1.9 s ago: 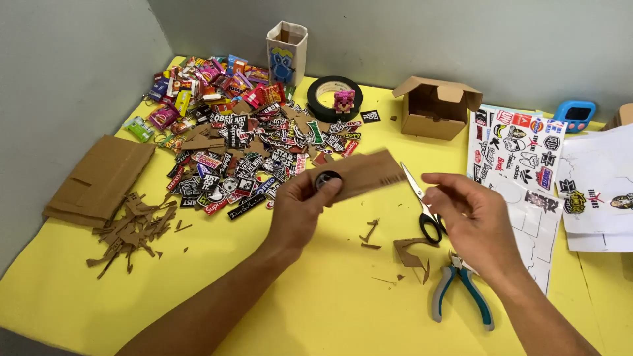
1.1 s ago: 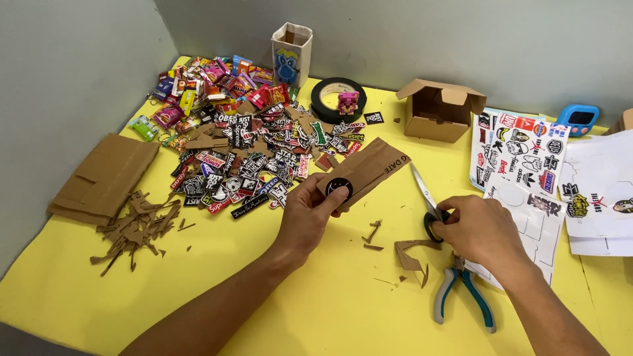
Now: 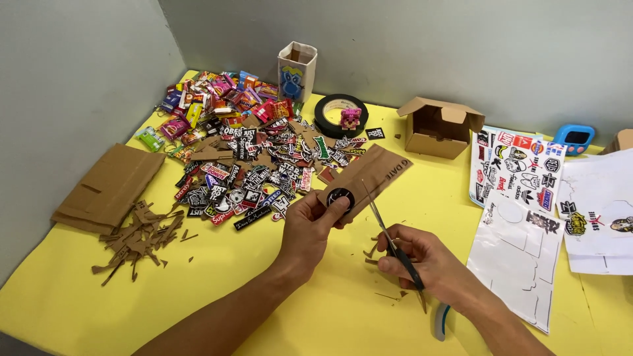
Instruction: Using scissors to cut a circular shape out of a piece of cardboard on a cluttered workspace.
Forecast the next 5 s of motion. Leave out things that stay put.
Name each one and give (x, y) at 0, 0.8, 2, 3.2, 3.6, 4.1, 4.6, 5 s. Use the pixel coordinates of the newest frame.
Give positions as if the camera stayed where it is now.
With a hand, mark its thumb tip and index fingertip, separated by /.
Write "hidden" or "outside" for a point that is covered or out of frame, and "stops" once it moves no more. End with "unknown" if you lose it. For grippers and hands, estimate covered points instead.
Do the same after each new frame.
cardboard strip printed with DATE: (372, 176) (381, 185) (381, 186) (385, 191) (385, 193) (386, 194) stops
cardboard piece with round black sticker: (340, 200) (345, 205) (344, 204) (348, 210) (348, 211) (349, 213) (351, 215) (352, 217)
left hand: (346, 201)/(344, 206) (352, 207)/(347, 213) (350, 204)/(339, 220) (354, 205)/(350, 221) (355, 206)/(354, 219) (355, 209)/(352, 224) (355, 207)/(349, 227) (356, 209)/(354, 224)
right hand: (378, 262)/(381, 255) (372, 263)/(382, 265) (371, 269)/(380, 270) stops

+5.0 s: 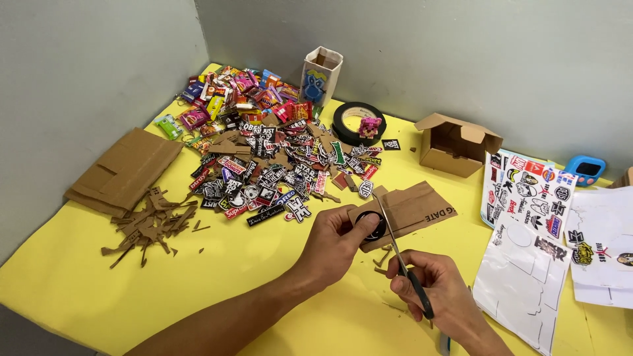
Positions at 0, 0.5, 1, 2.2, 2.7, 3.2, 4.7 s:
black-handled scissors: (401, 263) (402, 262) (399, 260) (395, 265) (415, 257) (439, 236) (400, 264)
cardboard strip printed with DATE: (411, 209) (411, 212) (412, 212) (427, 243) (414, 247) stops
cardboard piece with round black sticker: (370, 224) (371, 227) (370, 226) (376, 240) (370, 236) (388, 262) (374, 229)
left hand: (375, 217)/(372, 232) (376, 219)/(367, 237) (376, 218)/(374, 232) (386, 233)/(381, 248) (376, 228)/(374, 237) (398, 256)/(387, 267) (381, 228)/(381, 236)
right hand: (386, 277)/(392, 284) (386, 274)/(394, 284) (386, 277)/(393, 285) (380, 267)/(381, 294) (394, 261)/(393, 271) (405, 252)/(425, 251) (388, 275)/(377, 266)

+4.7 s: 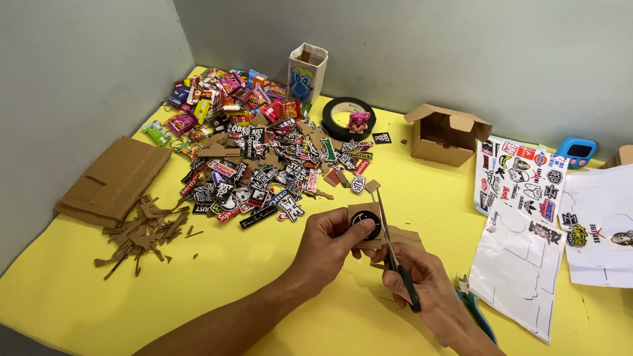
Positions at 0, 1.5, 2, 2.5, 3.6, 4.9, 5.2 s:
left hand: (371, 223)/(372, 231) (372, 223)/(370, 233) (373, 225)/(373, 231) (372, 224)/(378, 229) (374, 228)/(378, 235) (376, 233)/(373, 245) (376, 232)/(376, 243)
right hand: (381, 270)/(370, 260) (380, 274)/(373, 269) (383, 273)/(376, 274) (382, 276)/(378, 275) (385, 278)/(377, 280) (384, 282)/(380, 289) (382, 281)/(383, 288)

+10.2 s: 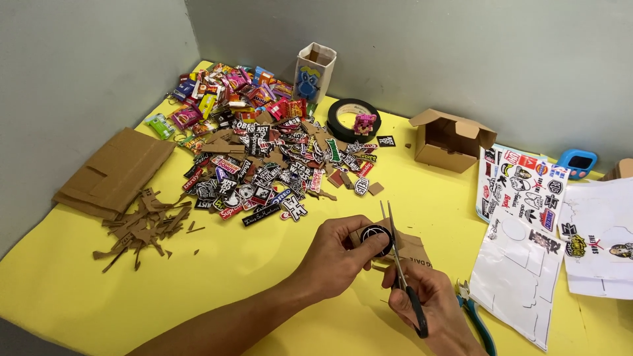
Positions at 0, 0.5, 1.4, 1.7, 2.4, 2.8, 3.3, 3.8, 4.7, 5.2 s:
left hand: (387, 237)/(387, 247) (386, 236)/(388, 245) (385, 238)/(388, 248) (384, 239)/(383, 249) (381, 237)/(380, 247) (384, 237)/(359, 253) (383, 239)/(348, 252) (385, 239)/(356, 254) (384, 241)/(377, 255) (384, 243)/(350, 252)
right hand: (390, 291)/(386, 296) (388, 289)/(386, 293) (392, 290)/(387, 291) (386, 289)/(385, 294) (376, 284)/(383, 297) (390, 286)/(382, 288) (400, 295)/(382, 294) (391, 291)/(383, 294) stops

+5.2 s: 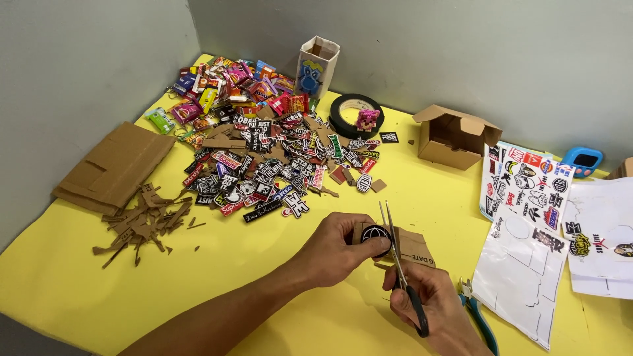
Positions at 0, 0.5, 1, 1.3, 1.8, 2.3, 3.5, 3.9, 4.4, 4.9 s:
left hand: (388, 241)/(353, 249) (386, 244)/(369, 255) (389, 233)/(351, 246) (389, 237)/(347, 247) (386, 236)/(345, 246) (387, 239)/(346, 247) (386, 242)/(347, 248) (385, 244)/(342, 245) stops

